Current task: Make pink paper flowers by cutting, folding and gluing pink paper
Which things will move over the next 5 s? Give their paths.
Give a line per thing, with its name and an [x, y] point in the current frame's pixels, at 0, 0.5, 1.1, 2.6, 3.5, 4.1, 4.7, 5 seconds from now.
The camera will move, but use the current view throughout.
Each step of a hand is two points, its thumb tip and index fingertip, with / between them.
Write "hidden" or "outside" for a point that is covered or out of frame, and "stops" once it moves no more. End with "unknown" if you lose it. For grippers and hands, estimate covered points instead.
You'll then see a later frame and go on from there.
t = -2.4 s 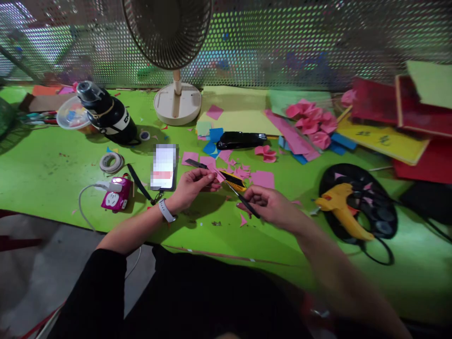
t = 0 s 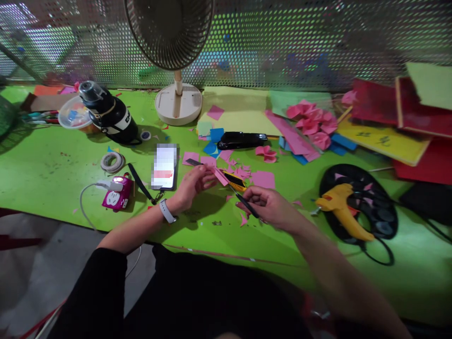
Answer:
black-handled scissors: [242, 199] [236, 200] [303, 164] [292, 174] stops
narrow pink paper strip: [220, 177] [210, 187] [219, 182] [226, 193] [245, 186] [218, 179] [230, 216] [227, 209]
left hand: [207, 166]/[216, 170] [203, 166]/[223, 171] [219, 182]/[223, 171] [223, 200]/[231, 180] [231, 201]/[234, 197] [223, 185]/[224, 185] [240, 212]/[233, 221] [238, 207]/[231, 214]
right hand: [233, 208]/[243, 206] [229, 209]/[241, 208] [291, 171]/[300, 177] [223, 200]/[226, 194] [248, 182]/[250, 182] [235, 192]/[235, 190] [233, 194]/[234, 196] [253, 178]/[251, 180]

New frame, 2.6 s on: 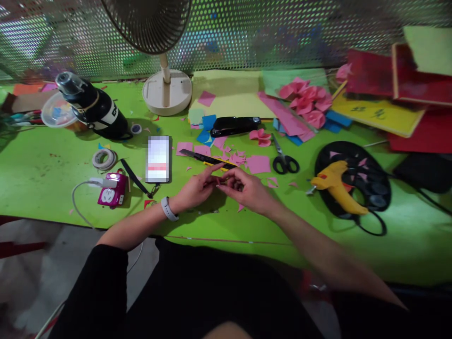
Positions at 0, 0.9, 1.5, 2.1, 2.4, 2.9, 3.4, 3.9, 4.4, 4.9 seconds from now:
narrow pink paper strip: [220, 181] [238, 172] [211, 168] [225, 203] [222, 196] [220, 192] [220, 192] [218, 191] [218, 192] [219, 198]
thin wooden stick: hidden hidden hidden hidden hidden hidden [284, 142] [234, 166] [223, 183] [222, 188]
left hand: [218, 188]/[225, 167] [225, 188]/[229, 184] [216, 173]/[217, 173] [234, 198]/[228, 207] [233, 193]/[227, 202] [229, 186]/[223, 194] [229, 185]/[224, 193] [228, 185]/[224, 194] [229, 191]/[224, 200] [230, 196]/[224, 203]
right hand: [218, 188]/[221, 182] [241, 168]/[244, 167] [228, 179]/[229, 178] [226, 181]/[228, 183] [245, 163]/[244, 165] [304, 130]/[301, 127] [286, 135]/[286, 136] [240, 167]/[241, 164] [224, 184]/[226, 184] [223, 189]/[224, 190]

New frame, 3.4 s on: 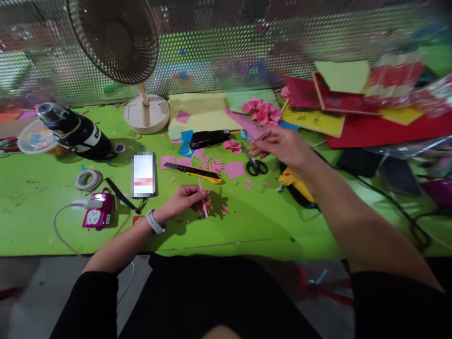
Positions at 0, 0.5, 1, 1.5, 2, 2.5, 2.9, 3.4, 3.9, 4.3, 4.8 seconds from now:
narrow pink paper strip: [203, 200] [201, 199] [201, 200] [203, 206] [211, 186] [212, 184] [203, 178] [201, 178] [208, 185] stops
thin wooden stick: [251, 151] [212, 175] [205, 192] [204, 196] [219, 172] [222, 167] [217, 174] [206, 182] [207, 187] [207, 187] [203, 191]
left hand: [210, 192]/[208, 201] [209, 192]/[207, 201] [210, 198]/[208, 207] [212, 202]/[208, 210] [211, 199]/[213, 197] [209, 195]/[214, 194] [202, 185]/[206, 186] [203, 189]/[206, 186] [204, 191]/[208, 188] [204, 192]/[209, 189] [203, 191]/[200, 195]
right hand: [251, 145]/[252, 146] [216, 175]/[218, 173] [205, 192]/[208, 192] [205, 196]/[207, 198] [219, 169]/[221, 169] [223, 166]/[225, 165] [220, 175]/[220, 175] [208, 186]/[208, 187] [206, 192]/[209, 194] [206, 193]/[207, 196] [201, 199]/[200, 200]

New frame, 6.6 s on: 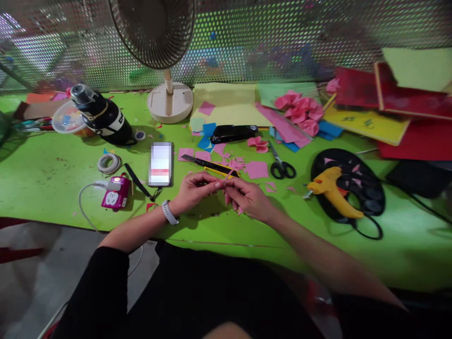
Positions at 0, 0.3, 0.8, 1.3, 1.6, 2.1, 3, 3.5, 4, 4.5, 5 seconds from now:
narrow pink paper strip: [227, 177] [226, 178] [225, 177] [223, 200] [225, 211] [229, 174] [229, 181] [222, 169] [222, 172] [223, 174] [224, 177]
thin wooden stick: [223, 185] [222, 185] [223, 185] [238, 189] [230, 211] [229, 177] [229, 179] [229, 172] [225, 176] [225, 178] [224, 181]
left hand: [222, 185]/[220, 185] [222, 186]/[217, 187] [222, 185]/[216, 187] [225, 203]/[216, 201] [225, 216]/[219, 213] [222, 180]/[219, 182] [226, 188]/[227, 189] [219, 177]/[221, 178] [220, 181]/[222, 178] [222, 183]/[223, 180] [223, 185]/[222, 183]
right hand: [223, 189]/[217, 192] [223, 190]/[218, 190] [221, 191]/[218, 193] [242, 190]/[242, 193] [235, 216]/[234, 220] [233, 179]/[233, 178] [231, 178]/[232, 173] [230, 177]/[231, 174] [225, 182]/[222, 182] [224, 183]/[222, 184] [223, 186]/[221, 188]

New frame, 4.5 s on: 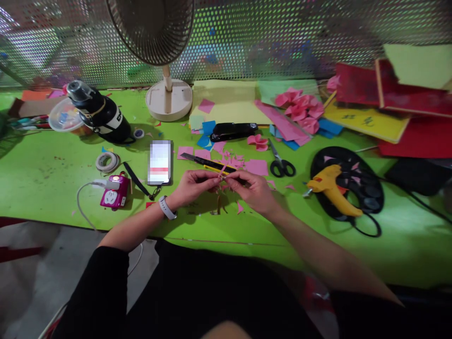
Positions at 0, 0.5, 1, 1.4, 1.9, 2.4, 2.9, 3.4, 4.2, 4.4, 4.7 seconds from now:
narrow pink paper strip: [222, 172] [224, 176] [228, 176] [225, 175] [225, 180] [223, 180] [221, 183] [222, 181] [212, 167] [212, 165] [219, 173]
thin wooden stick: [225, 177] [223, 180] [224, 181] [223, 183] [222, 184] [221, 183] [219, 185] [221, 183] [219, 181] [222, 170] [225, 169]
left hand: [221, 182]/[222, 178] [223, 183]/[222, 182] [224, 185]/[224, 183] [223, 183]/[222, 183] [223, 184]/[219, 185] [222, 183]/[221, 182] [223, 185]/[219, 186] [222, 184]/[219, 182] [213, 170]/[210, 172] [211, 168]/[208, 171] [219, 177]/[218, 177]
right hand: [224, 181]/[221, 183] [223, 185]/[221, 187] [223, 186]/[219, 186] [221, 187]/[219, 187] [219, 190]/[213, 191] [220, 188]/[216, 189] [221, 191]/[216, 191] [220, 188]/[217, 188] [220, 185]/[220, 187] [225, 178]/[224, 178] [229, 176]/[222, 170]

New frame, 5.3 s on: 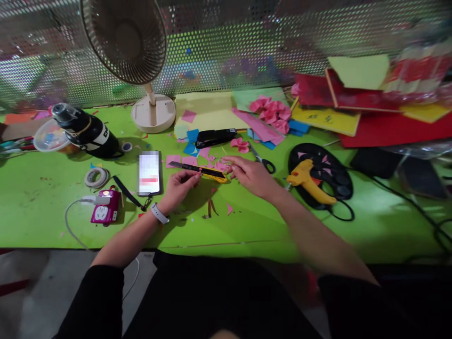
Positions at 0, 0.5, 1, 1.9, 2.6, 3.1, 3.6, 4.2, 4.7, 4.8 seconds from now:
narrow pink paper strip: [200, 173] [199, 171] [201, 173] [210, 182] [209, 185] [212, 185] [213, 186] [212, 186] [210, 186] [208, 185]
thin wooden stick: [221, 162] [267, 135] hidden hidden hidden hidden hidden hidden hidden hidden
left hand: [201, 176]/[200, 176] [200, 175]/[199, 175] [201, 176]/[201, 176] [209, 188]/[213, 184] [210, 191]/[211, 177] [209, 189]/[211, 185] [210, 192]/[210, 186] [209, 191]/[210, 188] [209, 189]/[208, 187] [207, 187]/[207, 186]
right hand: [230, 167]/[219, 159] [269, 137]/[270, 140] unknown

